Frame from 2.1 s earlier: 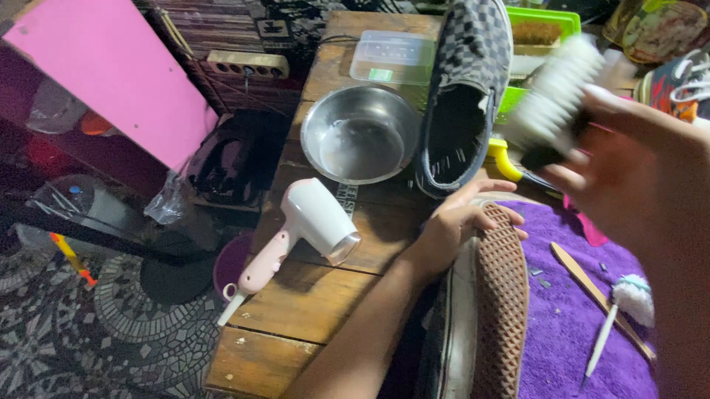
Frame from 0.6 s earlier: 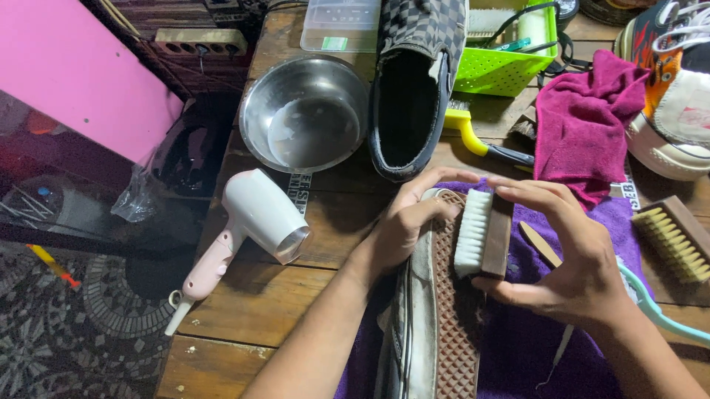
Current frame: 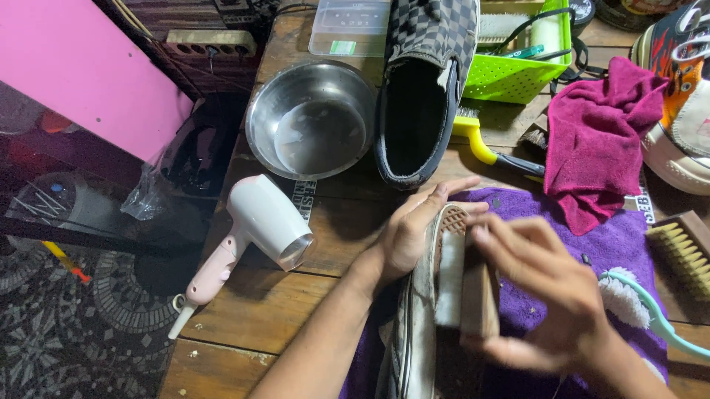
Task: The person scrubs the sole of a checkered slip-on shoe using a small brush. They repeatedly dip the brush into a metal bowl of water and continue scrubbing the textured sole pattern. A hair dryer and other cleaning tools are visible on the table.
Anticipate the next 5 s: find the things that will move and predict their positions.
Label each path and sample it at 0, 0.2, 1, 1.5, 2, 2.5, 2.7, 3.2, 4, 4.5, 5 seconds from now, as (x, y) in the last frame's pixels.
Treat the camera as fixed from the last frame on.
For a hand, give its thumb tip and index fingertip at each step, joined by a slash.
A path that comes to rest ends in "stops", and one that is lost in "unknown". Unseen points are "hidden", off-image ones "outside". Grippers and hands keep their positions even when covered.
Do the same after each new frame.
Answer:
slip-on shoe with brown waffle sole: (427, 321) (426, 322) (432, 323) (438, 319) (442, 325) (435, 325) (443, 323) (441, 318) (441, 321) (429, 327) (432, 330)
wooden block brush with white bristles: (468, 284) (460, 275) (467, 268) (473, 245) (484, 264) (484, 302) (494, 250) (476, 241) (479, 232) (471, 283) (467, 270)
left hand: (444, 185)/(479, 179) (442, 183)/(478, 178) (446, 183)/(476, 169) (451, 186)/(481, 168) (451, 187)/(482, 170) (451, 186)/(483, 170) (452, 180)/(483, 170) (436, 173)/(478, 163) (441, 177)/(481, 165) stops
right hand: (474, 341)/(479, 236) (468, 328)/(471, 222) (475, 323)/(470, 228) (477, 290)/(474, 212) (485, 312)/(488, 236) (487, 363)/(477, 287) (485, 302)/(492, 238) (459, 290)/(475, 230) (469, 277)/(479, 217) (461, 351)/(463, 233) (453, 326)/(464, 225)

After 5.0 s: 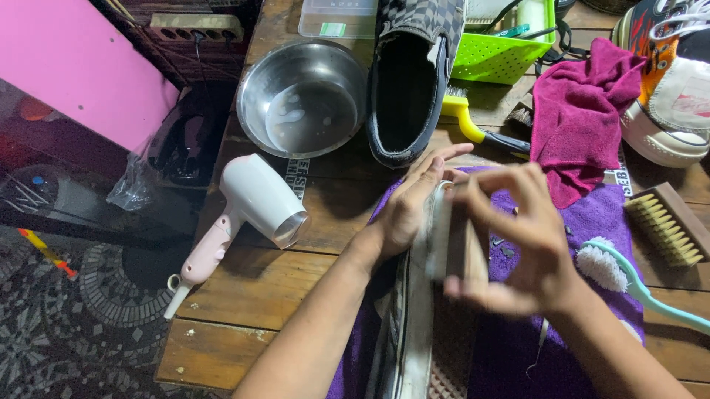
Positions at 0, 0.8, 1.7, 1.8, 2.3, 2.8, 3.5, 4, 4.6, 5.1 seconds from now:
wooden block brush with white bristles: (457, 238) (461, 236) (462, 270) (460, 219) (481, 251) (494, 229) (482, 304) (486, 287) (469, 287) (458, 318)
left hand: (437, 156)/(470, 147) (442, 171)/(456, 138) (441, 166)/(456, 138) (441, 162)/(454, 130) (455, 173)/(460, 130) (451, 185)/(457, 137) (449, 185)/(457, 134) (451, 181)/(465, 136) (451, 182)/(469, 139) (451, 183)/(469, 141)
right hand: (444, 291)/(454, 196) (450, 287)/(453, 198) (454, 331)/(442, 237) (452, 265)/(455, 182) (476, 312)/(465, 236) (496, 274)/(488, 200) (481, 335)/(476, 282) (480, 327)/(484, 263) (467, 340)/(463, 267) (467, 374)/(457, 306)

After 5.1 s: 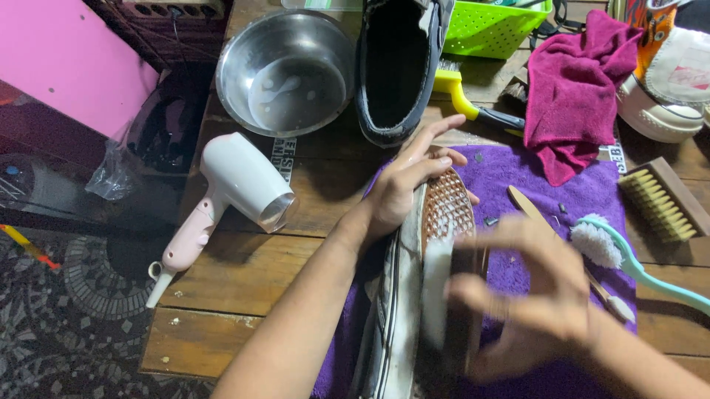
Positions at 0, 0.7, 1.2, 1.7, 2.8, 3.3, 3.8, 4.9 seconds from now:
slip-on shoe with brown waffle sole: (415, 275) (414, 283) (410, 286) (416, 284) (416, 280) (417, 284) (423, 285) (421, 300)
wooden block brush with white bristles: (453, 299) (454, 271) (447, 317) (454, 230) (452, 199) (460, 237) (467, 191) (469, 299)
left hand: (445, 162)/(464, 118) (444, 160)/(464, 119) (445, 159)/(466, 120) (445, 153)/(468, 119) (401, 127)/(457, 112) (411, 127)/(443, 105) (415, 127)/(441, 103) (452, 166)/(464, 116)
right hand: (462, 356)/(452, 287) (446, 314)/(454, 257) (448, 366)/(444, 306) (446, 276)/(451, 215) (452, 241)/(453, 167) (456, 291)/(452, 213) (460, 236)/(460, 171) (466, 338)/(472, 283)

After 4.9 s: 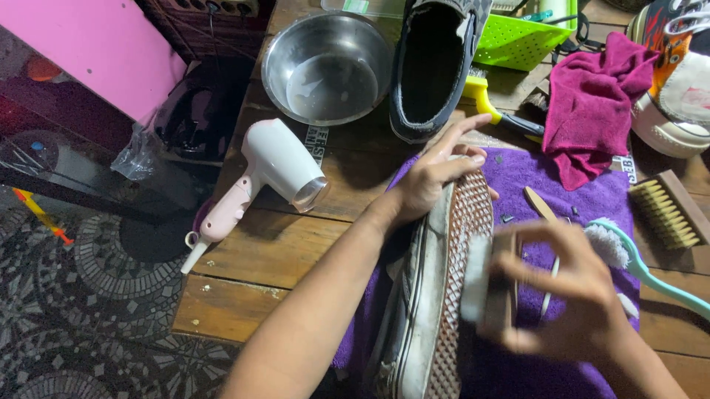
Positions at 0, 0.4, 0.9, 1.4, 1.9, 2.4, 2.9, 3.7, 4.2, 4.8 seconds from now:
slip-on shoe with brown waffle sole: (439, 286) (443, 285) (461, 265) (469, 237) (471, 234) (476, 232) (478, 246) (472, 253) (472, 254) (469, 259)
wooden block brush with white bristles: (489, 283) (500, 328) (400, 52) (339, 68) (346, 80) (333, 51) (334, 81) (340, 81) (357, 33) (579, 253)
left hand: (478, 162)/(491, 117) (482, 164)/(499, 121) (506, 188)/(514, 188) (491, 177)/(509, 157) (478, 139)/(505, 128) (477, 152)/(508, 146) (475, 158)/(502, 152) (469, 164)/(485, 166) (471, 161)/(481, 168) (481, 152)/(511, 152)
right hand: (484, 319)/(495, 266) (492, 378)/(495, 311) (379, 100)/(384, 16) (333, 100)/(335, 59) (339, 110)/(339, 61) (331, 103)/(322, 27) (341, 127)/(317, 73) (346, 127)/(322, 76) (344, 89)/(362, 18) (582, 316)/(600, 207)

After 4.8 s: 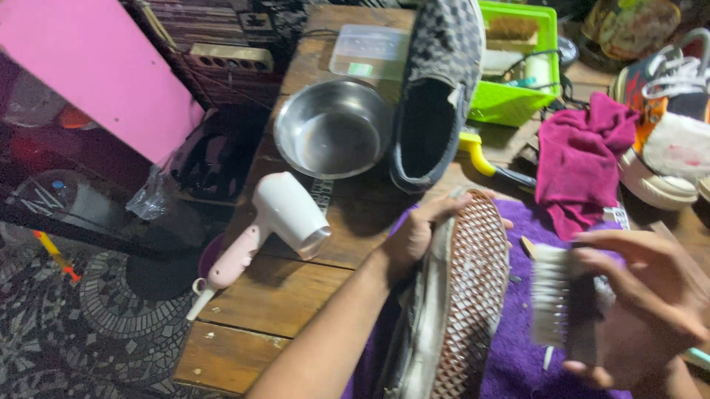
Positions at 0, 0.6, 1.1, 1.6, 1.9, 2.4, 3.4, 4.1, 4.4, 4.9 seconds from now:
slip-on shoe with brown waffle sole: (460, 305) (449, 296) (453, 286) (438, 284) (442, 283) (431, 284) (441, 290) stops
wooden block brush with white bristles: (564, 301) (470, 350) (459, 346) (464, 295) (451, 326) (462, 287) (459, 338) (456, 364) (449, 382) (467, 353)
left hand: (466, 200)/(495, 199) (457, 190)/(485, 191) (450, 185)/(483, 184) (442, 182)/(478, 179) (441, 183)/(478, 182) (437, 182)/(473, 179) (447, 187)/(481, 188) (437, 183)/(478, 183) stops
right hand: (571, 366)/(580, 255) (454, 386)/(463, 320) (450, 352)/(455, 318) (446, 340)/(451, 289) (439, 350)/(441, 320) (445, 339)/(451, 279) (456, 334)/(453, 330) (460, 369)/(448, 358) (467, 397)/(458, 382) (458, 352)/(461, 360)

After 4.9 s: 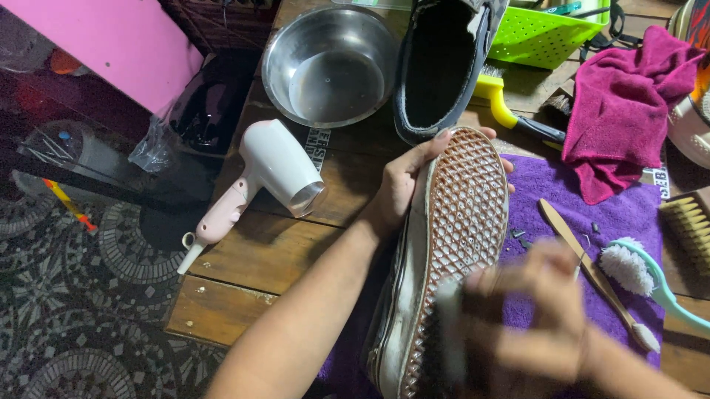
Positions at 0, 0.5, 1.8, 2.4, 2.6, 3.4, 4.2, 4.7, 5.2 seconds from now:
wooden block brush with white bristles: (466, 330) (495, 285) (442, 357) (478, 280) (490, 262) (493, 209) (484, 239) (474, 249) (490, 203)
left hand: (445, 140)/(493, 137) (443, 139)/(488, 135) (456, 153)/(490, 151) (451, 147)/(489, 143) (455, 147)/(491, 144) (457, 154)/(498, 146) (468, 159)/(506, 158) (466, 155)/(501, 165) (458, 141)/(506, 171)
right hand: (456, 329)/(459, 337) (479, 350)/(475, 288) (430, 386)/(422, 353) (477, 353)/(465, 265) (489, 310)/(474, 252) (488, 261)/(491, 209) (486, 266)/(493, 209) (477, 282)/(478, 235) (479, 252)/(490, 194)

